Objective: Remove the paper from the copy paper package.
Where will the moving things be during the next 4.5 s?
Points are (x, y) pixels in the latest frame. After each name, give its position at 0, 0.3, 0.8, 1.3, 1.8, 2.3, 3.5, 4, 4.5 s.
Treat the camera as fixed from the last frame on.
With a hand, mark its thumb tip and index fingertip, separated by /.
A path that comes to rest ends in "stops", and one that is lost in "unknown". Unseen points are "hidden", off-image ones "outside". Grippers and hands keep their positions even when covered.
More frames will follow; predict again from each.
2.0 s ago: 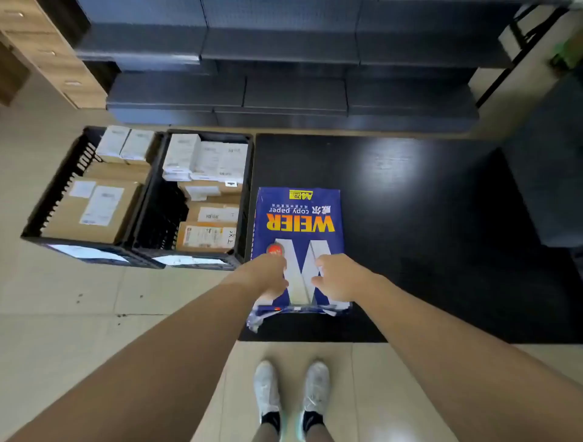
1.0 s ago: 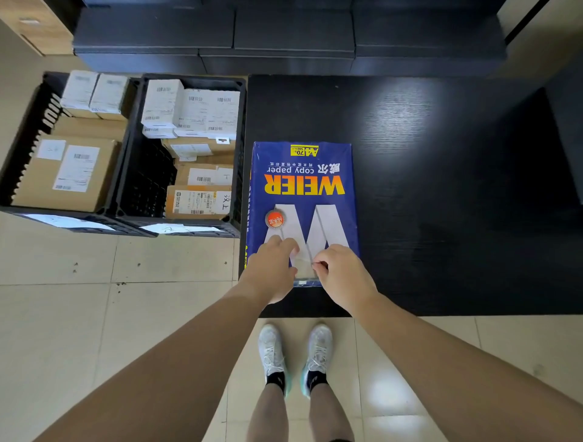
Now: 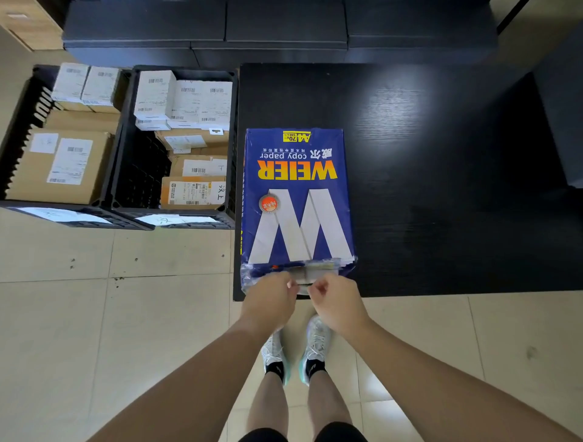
stack of white paper: hidden hidden hidden (327, 270) (328, 262) (328, 263) (307, 285) (306, 295) (307, 305)
left hand: (291, 280)/(291, 287) (294, 287)/(293, 290) (297, 284)/(290, 281) (302, 260)/(301, 257) (305, 241)/(305, 246) (307, 245)/(306, 250) (266, 280)/(242, 279) (275, 297)/(269, 303) (279, 313)/(277, 307)
right hand: (312, 286)/(313, 291) (312, 287)/(316, 296) (334, 276)/(337, 278) (356, 264)/(355, 266) (355, 262)/(351, 268) (354, 256)/(349, 263) (350, 288)/(348, 289) (339, 286)/(337, 285) (339, 306)/(337, 299)

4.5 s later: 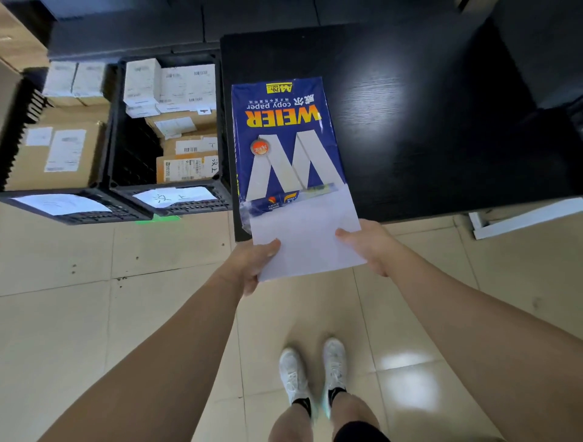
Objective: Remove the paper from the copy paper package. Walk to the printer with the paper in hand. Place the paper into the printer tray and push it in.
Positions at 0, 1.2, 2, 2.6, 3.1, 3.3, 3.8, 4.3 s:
stack of white paper: (306, 235) (526, 286) outside hidden outside outside outside outside
left hand: (280, 244)/(279, 244) (440, 326)/(449, 316) outside outside outside outside outside outside
right hand: (336, 230)/(335, 227) (578, 366)/(559, 349) outside outside outside outside outside outside

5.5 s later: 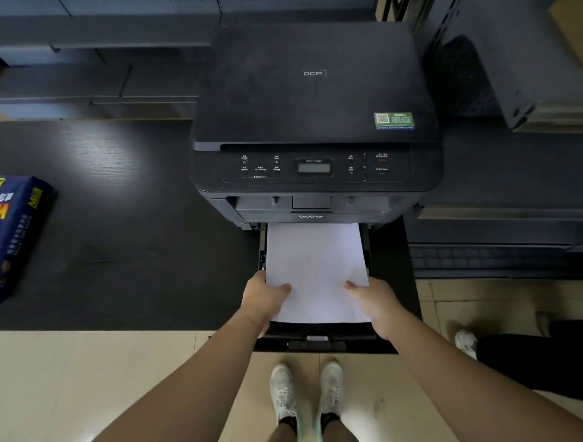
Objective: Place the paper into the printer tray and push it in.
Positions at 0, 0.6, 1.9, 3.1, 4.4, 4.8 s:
left hand: (286, 287)/(280, 278) (267, 301)/(275, 287) (269, 322)/(277, 318) (271, 301)/(272, 306) (262, 295)/(262, 294) (258, 295)/(262, 294)
right hand: (344, 283)/(346, 281) (353, 304)/(347, 296) (357, 312)/(351, 301) (352, 299)/(353, 295) (365, 295)/(369, 299) (365, 295)/(368, 300)

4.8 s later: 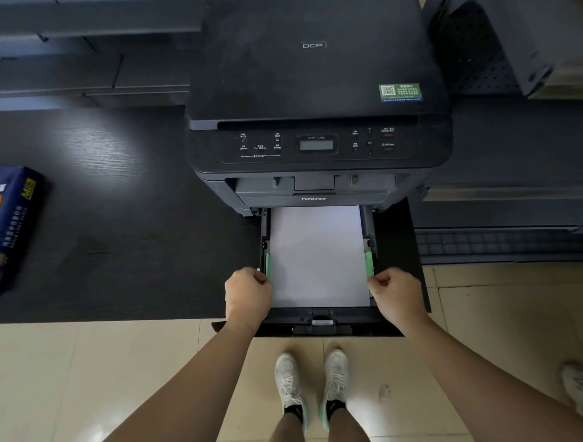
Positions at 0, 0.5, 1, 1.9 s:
black printer paper tray: (319, 272) (319, 272) (319, 272) (316, 224)
left hand: (261, 281)/(265, 280) (265, 281)/(265, 279) (241, 360)/(206, 315) (248, 229)/(246, 231)
right hand: (371, 278)/(373, 283) (369, 277)/(374, 282) (405, 352)/(421, 314) (384, 227)/(383, 229)

